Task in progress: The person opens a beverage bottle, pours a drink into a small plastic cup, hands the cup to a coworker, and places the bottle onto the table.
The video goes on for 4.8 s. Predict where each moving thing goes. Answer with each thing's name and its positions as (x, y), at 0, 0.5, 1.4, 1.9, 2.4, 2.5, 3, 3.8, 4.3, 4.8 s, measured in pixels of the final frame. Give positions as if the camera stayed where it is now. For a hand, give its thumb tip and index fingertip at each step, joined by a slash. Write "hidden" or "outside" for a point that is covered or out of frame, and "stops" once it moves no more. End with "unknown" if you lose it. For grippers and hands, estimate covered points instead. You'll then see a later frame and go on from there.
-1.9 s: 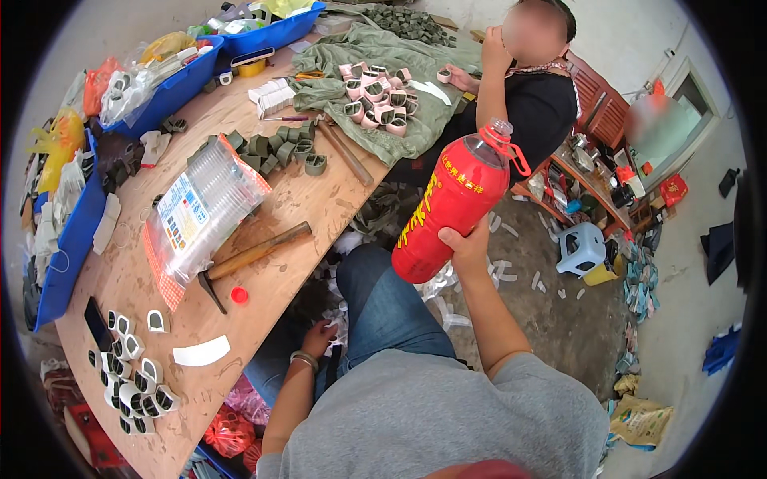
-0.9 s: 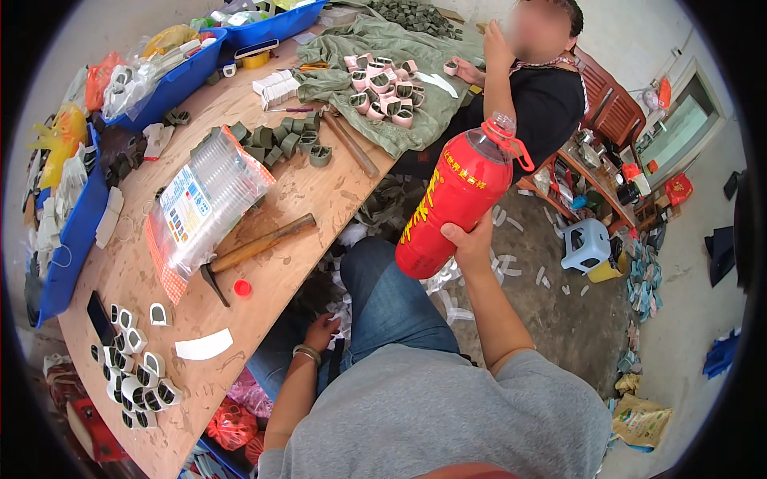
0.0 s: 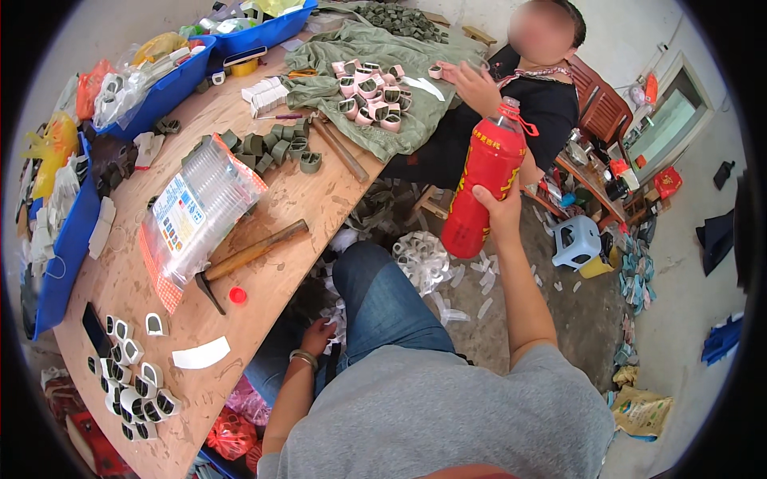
large red beverage bottle: (484, 180) (503, 188) (514, 189) (518, 181) (518, 178) (518, 177) (519, 176) (514, 178) (503, 177) (407, 150)
right hand: (476, 187)/(497, 161) (491, 189)/(514, 161) (499, 192)/(524, 152) (506, 186)/(525, 142) (506, 183)/(525, 140) (506, 183)/(525, 140) (507, 183)/(525, 140) (503, 183)/(524, 142) (487, 183)/(515, 154) (392, 164)/(417, 129)

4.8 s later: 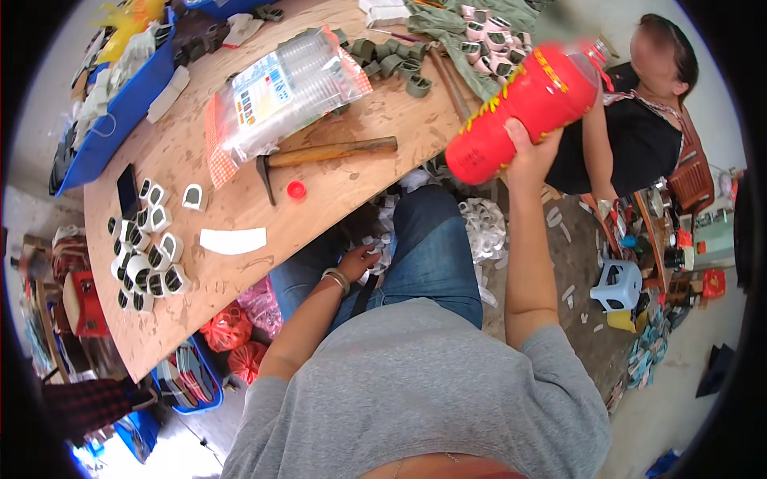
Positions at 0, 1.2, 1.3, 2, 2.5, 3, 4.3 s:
large red beverage bottle: (527, 113) (477, 76) (460, 71) (450, 65) (451, 64) (453, 62) (457, 62)
left hand: (381, 255)/(374, 248) (389, 266)/(386, 256) (393, 269)/(388, 259) (386, 272)/(380, 261) stops
right hand: (509, 119)/(543, 98) (454, 71)/(489, 53) (457, 69)/(493, 53) (442, 63)/(480, 45) (443, 62)/(482, 45) (444, 63)/(482, 46) (449, 62)/(486, 45)

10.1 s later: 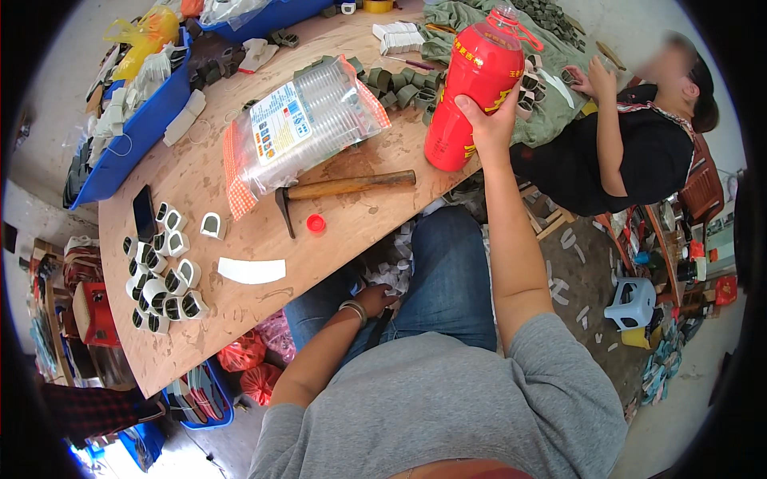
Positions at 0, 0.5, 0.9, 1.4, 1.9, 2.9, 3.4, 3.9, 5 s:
large red beverage bottle: (475, 90) (477, 91) (472, 91) (465, 95) (465, 94) (470, 108) (457, 100) (457, 100) (446, 97)
left hand: (397, 299)/(391, 288) (398, 298)/(392, 289) (389, 307)/(399, 295) (402, 298)/(397, 286) (388, 312)/(387, 294) (387, 312)/(386, 299) (386, 312)/(387, 299) (380, 313)/(382, 287) (382, 312)/(381, 303)
right hand: (455, 96)/(498, 63) (457, 97)/(500, 63) (458, 89)/(498, 67) (462, 82)/(499, 62) (431, 127)/(480, 81) (467, 120)/(488, 79) (421, 99)/(486, 68) (427, 121)/(470, 74) (416, 121)/(467, 77)

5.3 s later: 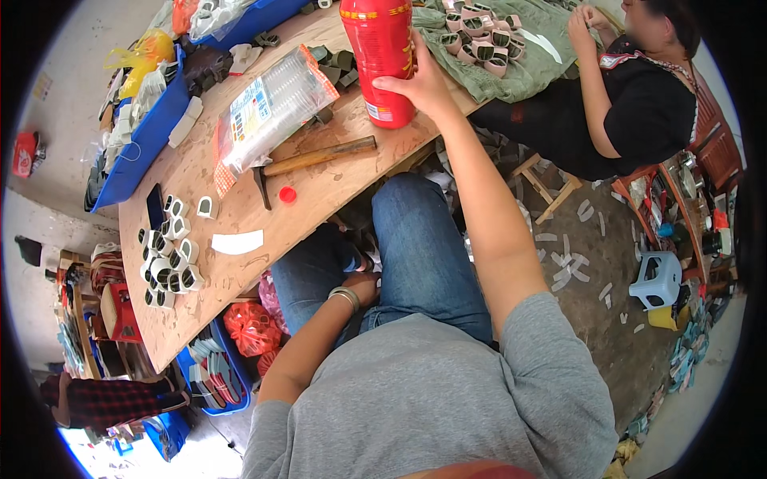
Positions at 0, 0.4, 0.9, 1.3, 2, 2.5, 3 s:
small red bottle cap: (286, 194) (286, 194) (286, 194) (286, 194) (286, 194) (299, 191) (305, 187)
left hand: (382, 287)/(381, 279) (379, 287)/(380, 277) (377, 287)/(379, 268) (380, 287)/(381, 277) (335, 262)/(324, 238) (307, 199)/(296, 187) (308, 193)/(299, 178)
right hand: (373, 85)/(397, 30) (365, 91)/(405, 32) (356, 99)/(399, 39) (418, 69)/(414, 60) (431, 69)/(420, 66) (436, 75)/(424, 72) (427, 76)/(416, 77)

